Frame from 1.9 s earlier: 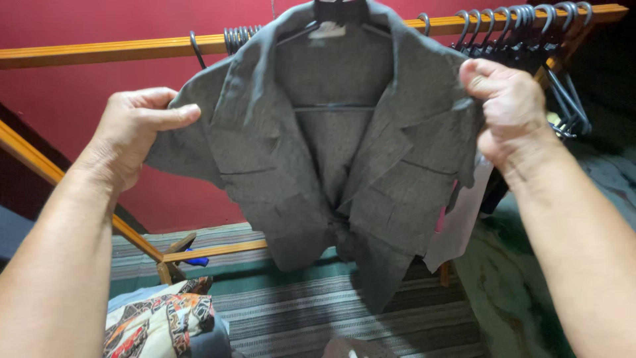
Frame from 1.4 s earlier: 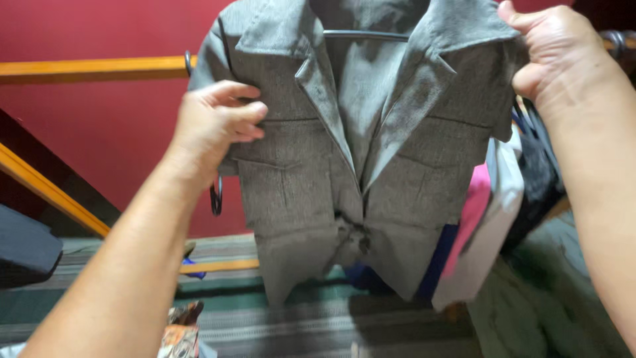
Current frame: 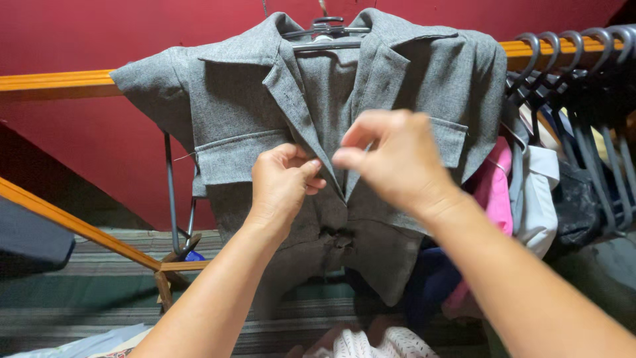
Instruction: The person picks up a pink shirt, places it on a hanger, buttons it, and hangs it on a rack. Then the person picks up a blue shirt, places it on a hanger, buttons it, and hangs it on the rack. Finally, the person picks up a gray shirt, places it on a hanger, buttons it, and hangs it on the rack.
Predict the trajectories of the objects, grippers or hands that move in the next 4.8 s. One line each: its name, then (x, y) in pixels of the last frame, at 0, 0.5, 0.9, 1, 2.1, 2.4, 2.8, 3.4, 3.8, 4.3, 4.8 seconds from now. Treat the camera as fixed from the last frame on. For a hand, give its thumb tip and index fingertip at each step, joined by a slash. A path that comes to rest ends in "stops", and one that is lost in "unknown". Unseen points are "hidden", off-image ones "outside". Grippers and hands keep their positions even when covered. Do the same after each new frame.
left hand: (317, 162)/(318, 161) (318, 159)/(306, 158) (333, 146)/(328, 162) (334, 146)/(329, 160) (344, 150)/(338, 149) (340, 145)/(335, 144) (335, 148)/(343, 142) (340, 143)/(339, 142) (342, 145)/(338, 143) (339, 145)/(343, 139) (328, 98)/(314, 117)
right hand: (349, 146)/(359, 136) (343, 163)/(344, 159) (351, 168)/(360, 160) (362, 163)/(380, 157) (359, 144)/(373, 125) (351, 142)/(368, 122) (353, 141)/(370, 129) (350, 145)/(363, 131) (349, 152)/(366, 131) (352, 147)/(366, 132) (349, 147)/(353, 138)

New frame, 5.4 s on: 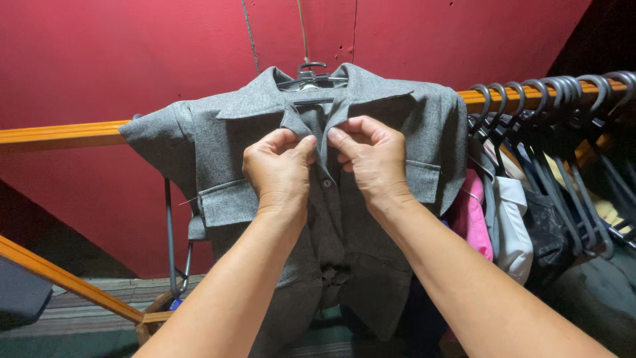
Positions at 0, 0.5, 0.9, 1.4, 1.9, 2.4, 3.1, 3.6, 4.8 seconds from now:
left hand: (315, 138)/(312, 142) (317, 138)/(310, 135) (318, 138)/(313, 133) (316, 137)/(312, 136) (314, 134)/(304, 128) (314, 134)/(319, 133) (317, 132)/(311, 138) (322, 137)/(318, 139) (320, 132)/(320, 146)
right hand: (332, 131)/(333, 132) (321, 128)/(328, 130) (323, 124)/(328, 131) (324, 129)/(336, 136) (323, 131)/(324, 127) (322, 132)/(325, 125) (314, 128)/(319, 123) (326, 127)/(329, 126) (328, 127)/(343, 120)

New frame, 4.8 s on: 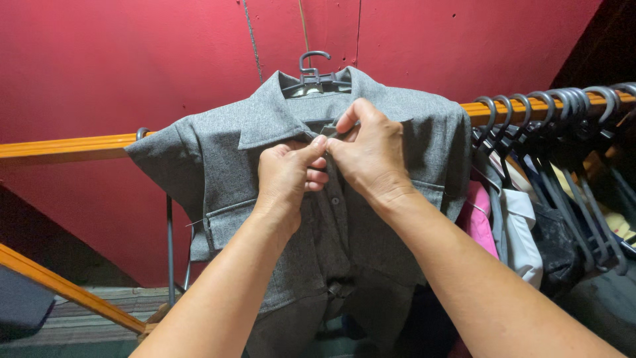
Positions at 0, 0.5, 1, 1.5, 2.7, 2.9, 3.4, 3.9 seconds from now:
gray short-sleeved shirt: (332, 204) (335, 203) (339, 203) (331, 222) outside outside outside outside
black plastic hanger: (316, 84) (319, 84) (321, 71) (308, 88) (230, 316) (229, 329) outside (152, 325)
left hand: (323, 141)/(323, 154) (324, 150)/(322, 160) (326, 166)/(324, 168) (310, 202)/(309, 197) (141, 350)/(155, 317) outside/(173, 329) outside/(125, 349) outside/(109, 331)
right hand: (332, 136)/(346, 129) (383, 98)/(407, 86) (393, 90)/(408, 92) (399, 111)/(410, 112) (372, 293)/(381, 291) (365, 301)/(373, 300) outside/(383, 352) (402, 357)/(396, 329)

